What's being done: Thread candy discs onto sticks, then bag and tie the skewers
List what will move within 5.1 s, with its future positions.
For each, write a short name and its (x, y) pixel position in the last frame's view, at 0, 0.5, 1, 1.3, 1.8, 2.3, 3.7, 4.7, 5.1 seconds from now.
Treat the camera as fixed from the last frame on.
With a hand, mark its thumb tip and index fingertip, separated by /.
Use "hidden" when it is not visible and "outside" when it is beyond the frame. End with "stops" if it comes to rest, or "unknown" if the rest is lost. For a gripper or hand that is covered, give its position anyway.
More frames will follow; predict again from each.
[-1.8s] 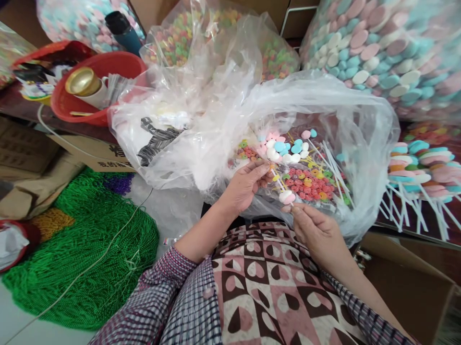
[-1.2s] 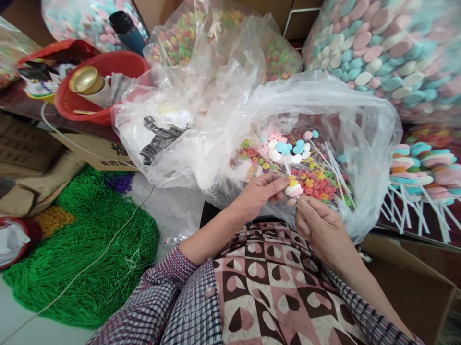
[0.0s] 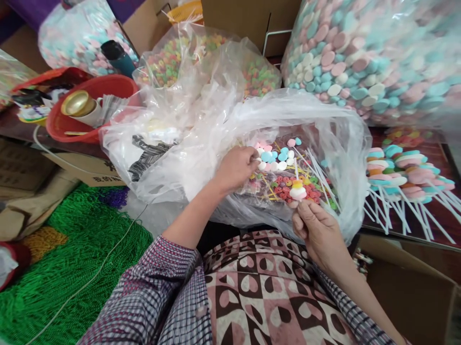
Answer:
candy skewer on white stick: (298, 193) (298, 193) (287, 165) (290, 165) (290, 168) (291, 203) (292, 198) (296, 197) (289, 199)
yellow gummy candy: (297, 184) (297, 185) (285, 156) (288, 156) (288, 158) (287, 195) (287, 191) (292, 189) (285, 192)
white marshmallow disc: hidden hidden (273, 178) (278, 179) (276, 182) (265, 174) (280, 183) (287, 180) (279, 183)
left hand: (257, 161)/(258, 161) (266, 173)/(267, 169) (277, 177)/(280, 174) (270, 172)/(274, 171) (275, 178)/(284, 183) (269, 174)/(272, 170) (272, 190)/(285, 172) (254, 179)/(257, 175) (258, 183)/(262, 179)
right hand: (298, 201)/(290, 208) (298, 202)/(290, 209) (280, 174)/(275, 174) (282, 179)/(281, 180) (277, 180)/(280, 181) (296, 219)/(283, 214) (293, 209)/(287, 210) (297, 208)/(288, 210) (291, 211)/(283, 211)

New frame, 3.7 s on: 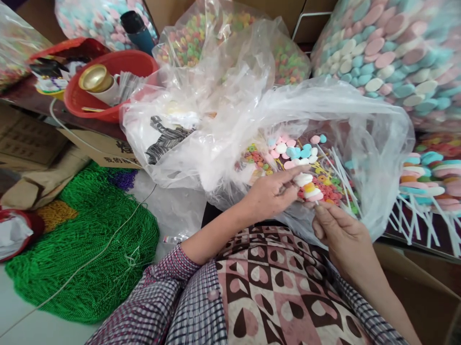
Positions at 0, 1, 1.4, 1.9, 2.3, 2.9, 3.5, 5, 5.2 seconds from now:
candy skewer on white stick: (313, 196) (317, 195) (309, 196) (298, 201) (297, 201) (324, 177) (293, 148) (317, 164) (303, 193)
yellow gummy candy: (309, 188) (314, 186) (305, 188) (293, 193) (293, 194) (324, 171) (291, 143) (315, 156) (299, 186)
white marshmallow disc: (303, 178) (309, 177) (300, 179) (288, 184) (288, 186) (318, 165) (286, 138) (311, 146) (294, 177)
green gummy candy: hidden hidden hidden (276, 165) (284, 176) (319, 156) (282, 132) (305, 138) (287, 171)
left hand: (295, 185)/(310, 168) (271, 173)/(273, 169) (275, 177)/(279, 174) (282, 167)/(277, 162) (286, 177)/(287, 174) (289, 161)/(297, 153) (284, 155)/(283, 151) (281, 163)/(280, 160) (279, 160)/(277, 154)
right hand: (315, 207)/(306, 208) (319, 206)/(306, 208) (312, 209)/(301, 209) (303, 214)/(291, 214) (302, 215)/(291, 215) (322, 186)/(320, 199) (296, 152)/(293, 151) (310, 178)/(299, 179) (303, 206)/(291, 206)

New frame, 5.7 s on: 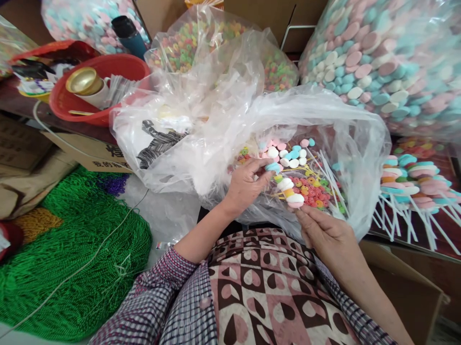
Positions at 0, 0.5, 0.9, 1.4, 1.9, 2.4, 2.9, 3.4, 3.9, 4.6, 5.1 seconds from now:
candy skewer on white stick: (294, 199) (291, 194) (282, 191) (295, 195) (425, 184) stops
yellow gummy candy: (289, 193) (288, 186) (282, 184) (293, 191) hidden hidden hidden hidden hidden hidden hidden
white marshmallow disc: (285, 184) (282, 180) (277, 177) (288, 183) (416, 169) stops
blue marshmallow disc: (274, 168) (270, 169) (270, 166) (281, 172) (406, 158) stops
white skewer stick: hidden hidden hidden hidden hidden (322, 162) (324, 160) (283, 190) (308, 156) (309, 150) (303, 166)
pink and white marshmallow disc: hidden hidden hidden hidden hidden hidden hidden hidden hidden (279, 162) (279, 172)
left hand: (274, 172)/(274, 163) (269, 172)/(278, 165) (272, 170)/(279, 163) (279, 173)/(282, 161) (271, 170)/(272, 160) (265, 174)/(269, 168) (265, 172)/(271, 168) (278, 170)/(274, 178) (279, 165)/(279, 169) (283, 162)/(282, 161) (278, 174)/(286, 171)
right hand: (296, 212)/(287, 216) (296, 203)/(284, 214) (287, 198)/(277, 213) (302, 205)/(288, 208) (445, 199)/(423, 201) (326, 170)/(324, 172) (332, 178)/(328, 180) (286, 200)/(281, 202) (306, 163)/(301, 164) (299, 156)/(298, 160) (281, 170)/(284, 168)

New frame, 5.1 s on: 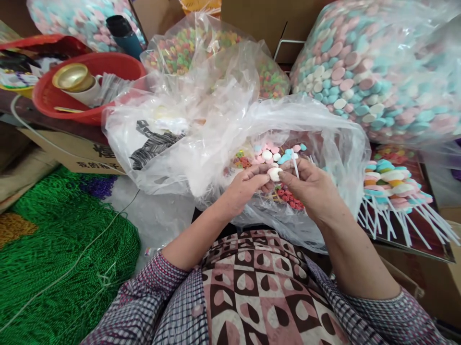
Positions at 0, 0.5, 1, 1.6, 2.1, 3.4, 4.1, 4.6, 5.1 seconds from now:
white skewer stick: (296, 169) (289, 183) (275, 195) (279, 206) (290, 187) (285, 190) (275, 191) (276, 194) (300, 188)
pink and white marshmallow disc: (274, 174) (262, 174) (267, 178) (267, 186) (291, 192) (285, 194) (277, 195) (277, 197) (300, 191)
orange gummy candy: hidden hidden hidden hidden hidden hidden (266, 168) (270, 175) (301, 184)
left hand: (273, 176)/(281, 173) (268, 172)/(266, 168) (270, 180)/(272, 172) (267, 188)/(269, 183) (255, 171)/(256, 174) (264, 168)/(264, 164) (274, 167)/(265, 164) (271, 167)/(267, 164) (277, 171)/(281, 166)
right hand: (276, 172)/(278, 171) (284, 193)/(272, 192) (276, 202)/(271, 212) (281, 216)/(277, 225) (290, 199)/(291, 213) (286, 202)/(279, 209) (279, 204)/(272, 210) (278, 207)/(270, 209) (296, 197)/(290, 206)

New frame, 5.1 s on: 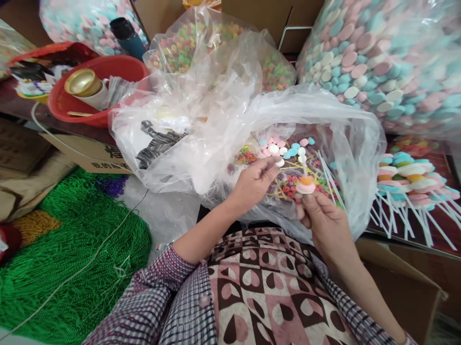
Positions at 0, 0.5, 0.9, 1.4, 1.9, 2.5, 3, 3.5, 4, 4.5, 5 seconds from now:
white skewer stick: (305, 184) (305, 154) (307, 151) (313, 158) (306, 162) (303, 194) (291, 203) (288, 203) (290, 196) (299, 191) (287, 194)
pink and white marshmallow disc: (305, 188) (305, 154) (307, 151) (312, 160) (306, 165) (303, 197) (291, 204) (288, 204) (290, 196) (299, 191) (287, 194)
orange gummy candy: (306, 180) (300, 149) (303, 146) (314, 150) (306, 155) (302, 186) (287, 195) (284, 194) (286, 188) (297, 182) (283, 184)
white and pink marshmallow disc: hidden hidden hidden (293, 170) (290, 174) (276, 169) (278, 170) (274, 177) (283, 179) (294, 171) (279, 175)
left hand: (281, 167)/(285, 162) (275, 161)/(276, 160) (277, 161)/(278, 161) (288, 170)/(291, 170) (299, 174)/(290, 178) (278, 166)/(279, 169) (277, 168)/(281, 167) (275, 180)/(278, 174) (279, 183)/(287, 172) (254, 159)/(253, 159) (256, 163)/(257, 161)
right hand: (301, 194)/(295, 203) (306, 158)/(303, 156) (305, 155)/(303, 159) (295, 171)/(296, 169) (288, 177)/(290, 170) (300, 206)/(292, 215) (291, 213)/(279, 214) (287, 213)/(275, 217) (287, 201)/(288, 215) (296, 197)/(289, 205) (285, 200)/(278, 209)

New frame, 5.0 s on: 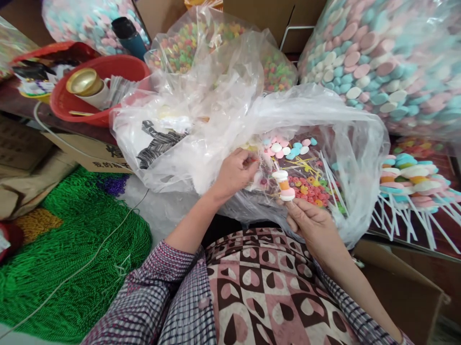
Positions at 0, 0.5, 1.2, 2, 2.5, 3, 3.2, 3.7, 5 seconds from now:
white skewer stick: (287, 195) (278, 198) (280, 197) (284, 195) (288, 192) (311, 188) (306, 189) (300, 191) (312, 193)
pink and white marshmallow disc: (287, 195) (278, 198) (280, 197) (284, 195) (288, 192) (311, 188) (306, 189) (300, 191) (312, 193)
orange gummy candy: (284, 185) (275, 189) (277, 189) (281, 188) (286, 185) (309, 179) (304, 180) (298, 183) (310, 187)
white and pink marshmallow disc: (280, 175) (270, 181) (274, 180) (279, 179) (285, 175) (308, 169) (302, 171) (294, 174) (310, 179)
red-orange gummy candy: hidden (259, 165) (268, 170) (275, 172) (283, 170) (308, 163) (301, 164) (292, 169) (311, 172)
left hand: (257, 163)/(258, 161) (263, 167)/(264, 168) (268, 166)/(266, 163) (275, 171)/(270, 166) (288, 166)/(291, 170) (265, 181)/(261, 180) (266, 181)/(262, 180) (266, 178)/(263, 178) (286, 155)/(295, 150)
right hand: (285, 201)/(279, 209) (278, 204)/(285, 221) (278, 203)/(271, 209) (283, 201)/(274, 209) (286, 198)/(280, 204) (310, 193)/(306, 206) (306, 197)/(301, 204) (301, 199)/(297, 209) (309, 199)/(304, 211)

